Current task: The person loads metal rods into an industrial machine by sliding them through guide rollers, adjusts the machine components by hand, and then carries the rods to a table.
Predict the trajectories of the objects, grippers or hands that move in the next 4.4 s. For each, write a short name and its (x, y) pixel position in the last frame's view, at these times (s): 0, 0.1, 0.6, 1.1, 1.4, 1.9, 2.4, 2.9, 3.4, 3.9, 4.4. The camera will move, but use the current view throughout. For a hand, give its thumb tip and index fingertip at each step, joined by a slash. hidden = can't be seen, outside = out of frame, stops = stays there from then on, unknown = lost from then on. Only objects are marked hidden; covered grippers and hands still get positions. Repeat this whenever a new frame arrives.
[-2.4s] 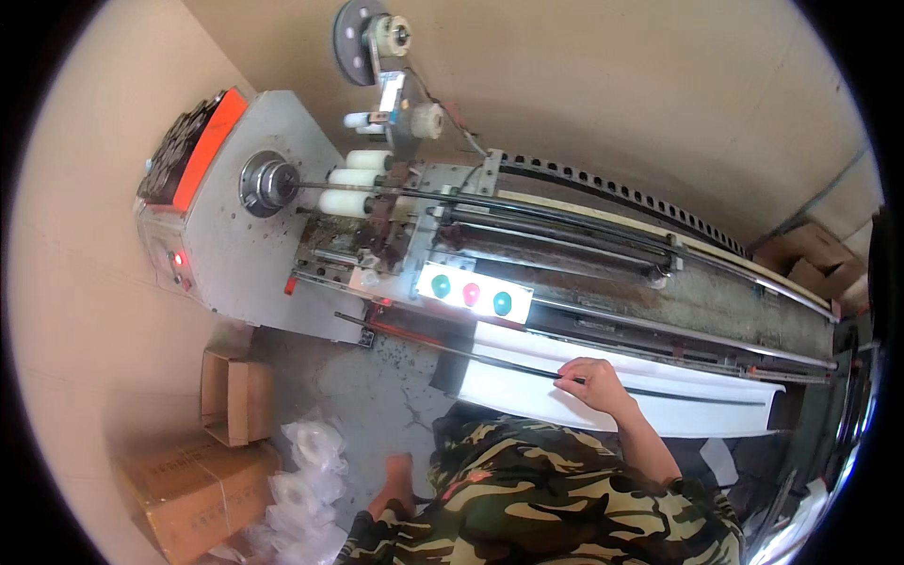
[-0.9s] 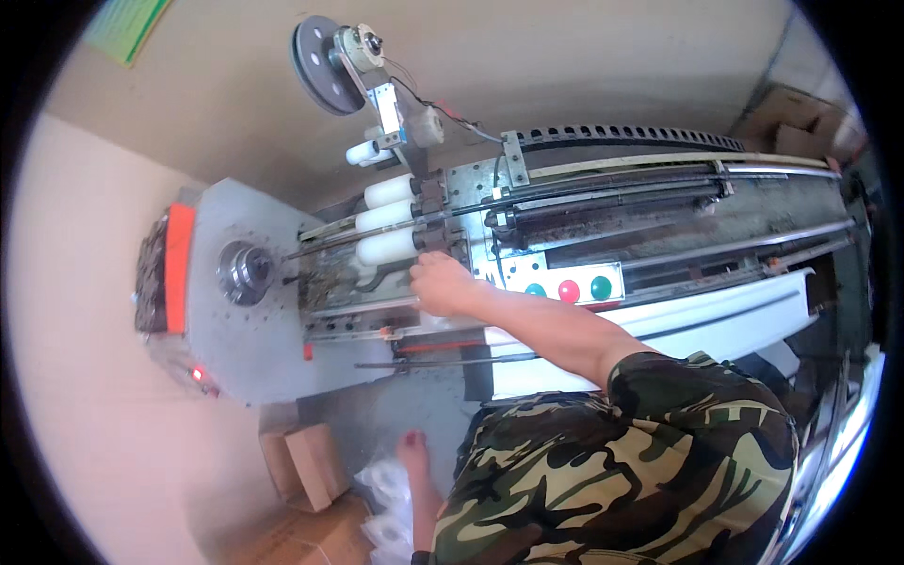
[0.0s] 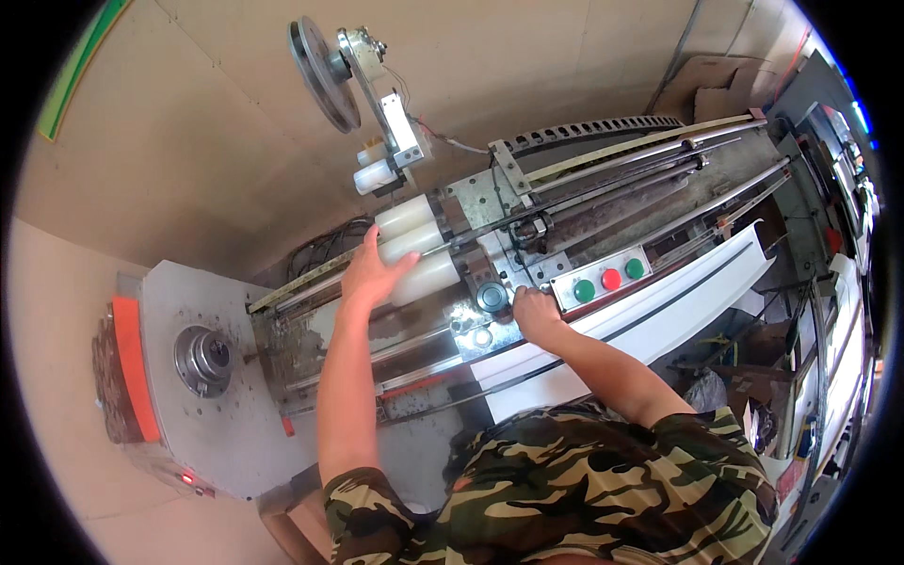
long dark metal rod: (520, 216) (517, 216) (522, 253) (523, 260) (533, 255) (516, 265) (517, 264) (524, 260) (539, 270) (544, 281) (545, 283)
small dark knife: hidden hidden (523, 321) (520, 314) (518, 311) (516, 308) (472, 325) hidden hidden hidden hidden
left hand: (411, 258)/(370, 229) (417, 259)/(370, 226) (435, 308)/(391, 288) (451, 312)/(421, 326) (451, 313)/(423, 327) (450, 314)/(424, 332) (449, 311)/(422, 329) (447, 317)/(431, 300) (461, 345)/(456, 326) (468, 360)/(459, 354) (467, 363)/(458, 353)
right hand: (516, 313)/(524, 301) (518, 317)/(524, 310) (535, 324)/(527, 326) (449, 282)/(471, 283) (437, 292)/(457, 287) (517, 318)/(519, 301) (479, 341)/(474, 343) (468, 339)/(479, 329) (483, 362)/(488, 334) (487, 341)/(478, 356) (483, 351)/(480, 365)

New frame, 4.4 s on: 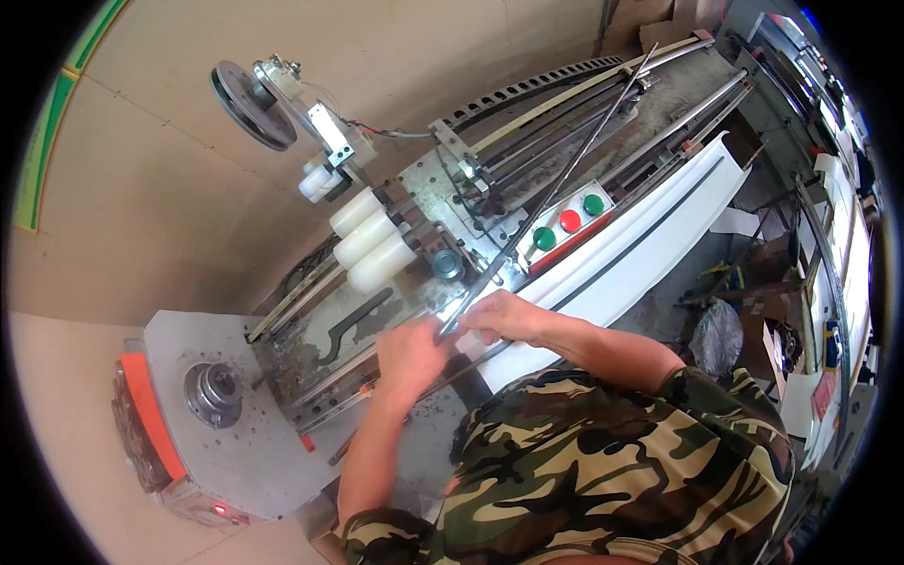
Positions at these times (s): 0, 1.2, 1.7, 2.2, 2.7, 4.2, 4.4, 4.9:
long dark metal rod: (514, 242) (546, 213) (618, 269) (600, 304) (573, 326) (586, 313) stops
long dark metal rod: (562, 302) (562, 302) (562, 302) (562, 302) (551, 312) (441, 205) (443, 203) (456, 183)
left hand: (448, 336)/(439, 328) (435, 359)/(424, 367) (477, 371)/(466, 371) (487, 384)/(480, 381) (439, 398)/(421, 397) (386, 255)/(379, 258) (385, 258)/(380, 269) (378, 257)/(369, 250)
right hand: (458, 320)/(462, 336) (490, 332)/(496, 299) (606, 270)/(617, 272) (560, 324)/(563, 314) (564, 319)/(561, 302) (473, 196)/(486, 187) (470, 194)/(482, 185) (458, 198)/(468, 185)

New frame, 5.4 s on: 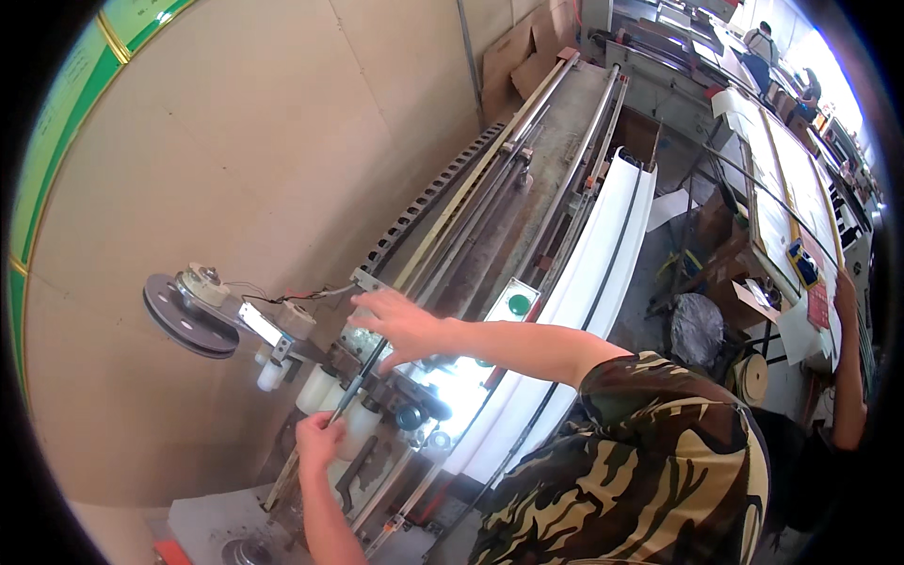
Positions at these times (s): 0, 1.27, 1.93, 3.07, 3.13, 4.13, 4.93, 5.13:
long dark metal rod: (400, 318) (421, 310) (403, 328) (414, 347) (410, 349) (408, 326) (409, 301) (413, 294)
sliding carriage with white rollers and buttons: (395, 360) (395, 360) (390, 348) (390, 353) (389, 353) (379, 337) (386, 343) (386, 343)
left hand: (337, 418)/(340, 420) (388, 412)/(356, 393) (354, 424)/(337, 410) (343, 423)/(334, 408) (343, 425)/(333, 408) (339, 418)/(323, 398) (347, 413)/(324, 394) (352, 411)/(327, 390)
right hand: (379, 364)/(355, 323) (397, 348)/(393, 340) (408, 458)/(406, 444) (399, 453)/(405, 441) (398, 453)/(404, 442) (391, 442)/(396, 428) (467, 399)/(421, 377) (526, 380)/(486, 352)

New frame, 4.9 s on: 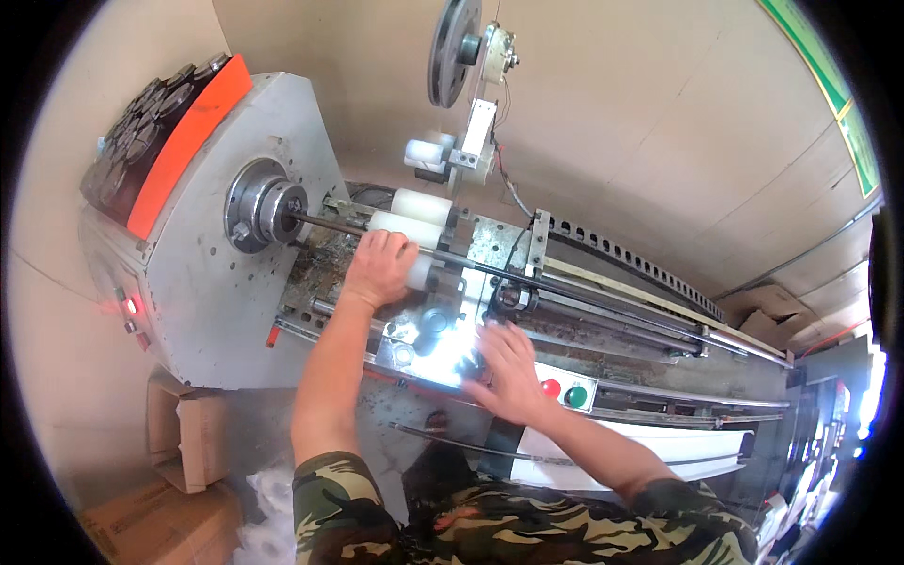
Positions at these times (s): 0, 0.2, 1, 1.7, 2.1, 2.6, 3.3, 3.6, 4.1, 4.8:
long dark metal rod: (523, 281) (530, 283) (534, 259) stops
small dark knife: hidden hidden hidden hidden hidden hidden (481, 403) (441, 402) (384, 396) (329, 374)
left hand: (401, 273)/(412, 247) (405, 277)/(416, 248) (374, 308)/(357, 280) (392, 502)/(388, 495) (364, 417)/(362, 421) (325, 405)/(326, 411) (326, 377)/(325, 383) (308, 375)/(308, 380) (257, 382)/(259, 386) (210, 334)/(213, 334)
right hand: (464, 386)/(472, 338) (497, 431)/(513, 386) (635, 324)/(660, 299) (617, 323)/(640, 299) (430, 396)/(436, 376) (459, 331)/(466, 328) (474, 409)/(478, 409) (431, 403)/(443, 409) (376, 393)/(389, 401) (324, 371)/(334, 380)

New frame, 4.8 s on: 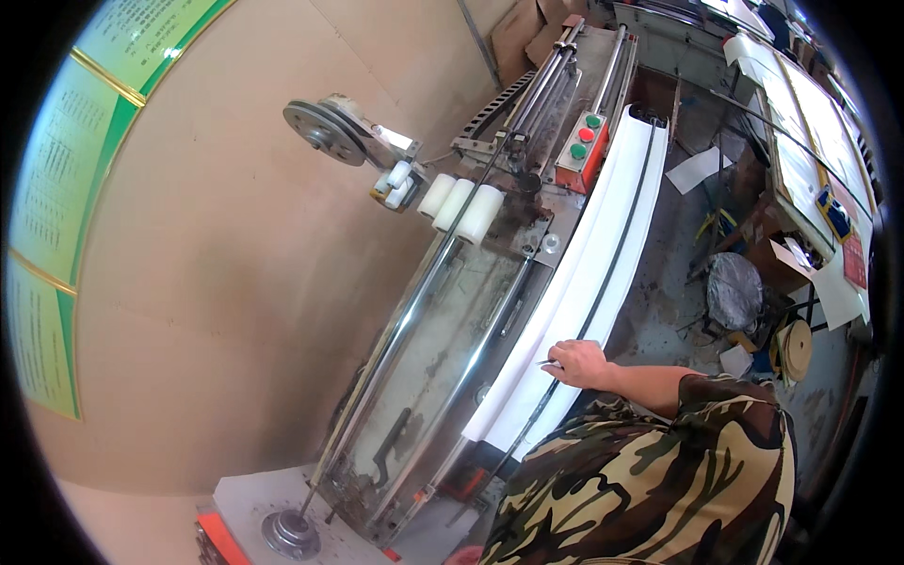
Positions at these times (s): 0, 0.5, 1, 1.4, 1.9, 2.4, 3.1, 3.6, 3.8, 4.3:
small dark knife: (549, 363) (528, 400) (516, 425) (515, 426) (515, 425) (520, 416) (527, 414) (545, 443) (554, 458) (578, 508)
left hand: (460, 535)/(461, 535) (471, 490)/(462, 490) (476, 506)/(469, 497) (479, 501)/(466, 491) (485, 503)/(465, 492) (480, 511)/(460, 499) (471, 519)/(452, 506) (477, 535)/(457, 522) (478, 543)/(459, 531) outside/(466, 561)
right hand: (545, 367)/(555, 361) (523, 404)/(536, 397) (511, 430)/(525, 423) (507, 431)/(523, 424) (508, 430)/(524, 423) (513, 420)/(529, 416) (518, 419)/(537, 415) (533, 448)/(552, 444) (541, 462)/(560, 460) (564, 513)/(581, 507)

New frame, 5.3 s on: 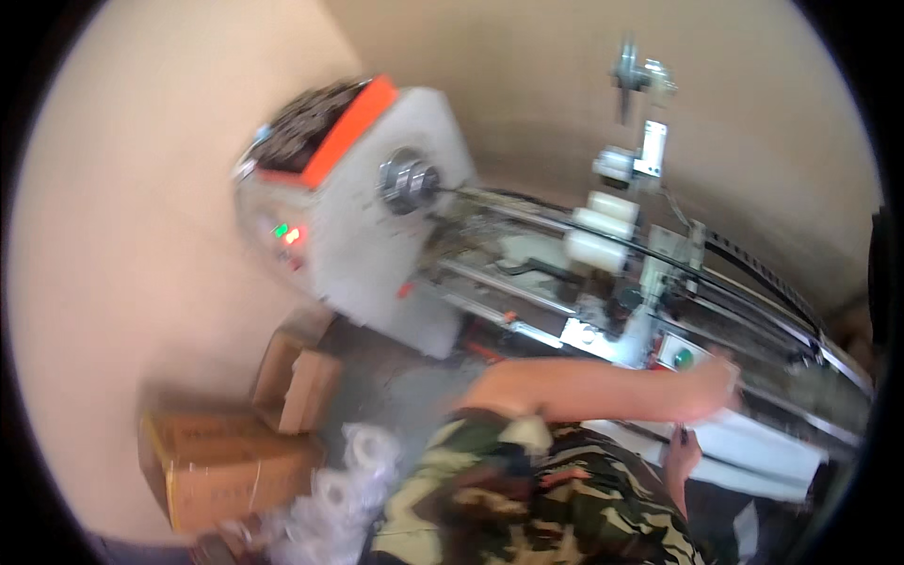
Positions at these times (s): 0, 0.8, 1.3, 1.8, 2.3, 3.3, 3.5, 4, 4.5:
long dark metal rod: (636, 246) (636, 246) (636, 246) (636, 246) (702, 308) (683, 331) (682, 325) (665, 325) (655, 323)
small dark knife: (682, 434) (736, 470) hidden hidden hidden hidden hidden (624, 387) (579, 359)
sliding carriage with white rollers and buttons: (657, 268) (657, 268) (657, 268) (649, 290) (653, 302) (650, 275) stops
left hand: (708, 411)/(715, 404) (559, 393)/(552, 375) (474, 562)/outside (484, 428)/(471, 427) (567, 249)/(538, 208) (580, 317)/(551, 306) (583, 313)/(551, 306) (583, 310)/(551, 305) (581, 307)/(559, 297)
right hand: (677, 427)/(678, 437) (731, 476)/(729, 471) (604, 335)/(607, 332) (571, 331)/(573, 332) (572, 351)/(573, 351) (607, 291)/(618, 315) (595, 290)/(607, 311) (619, 384)/(623, 379) (575, 382)/(561, 370)

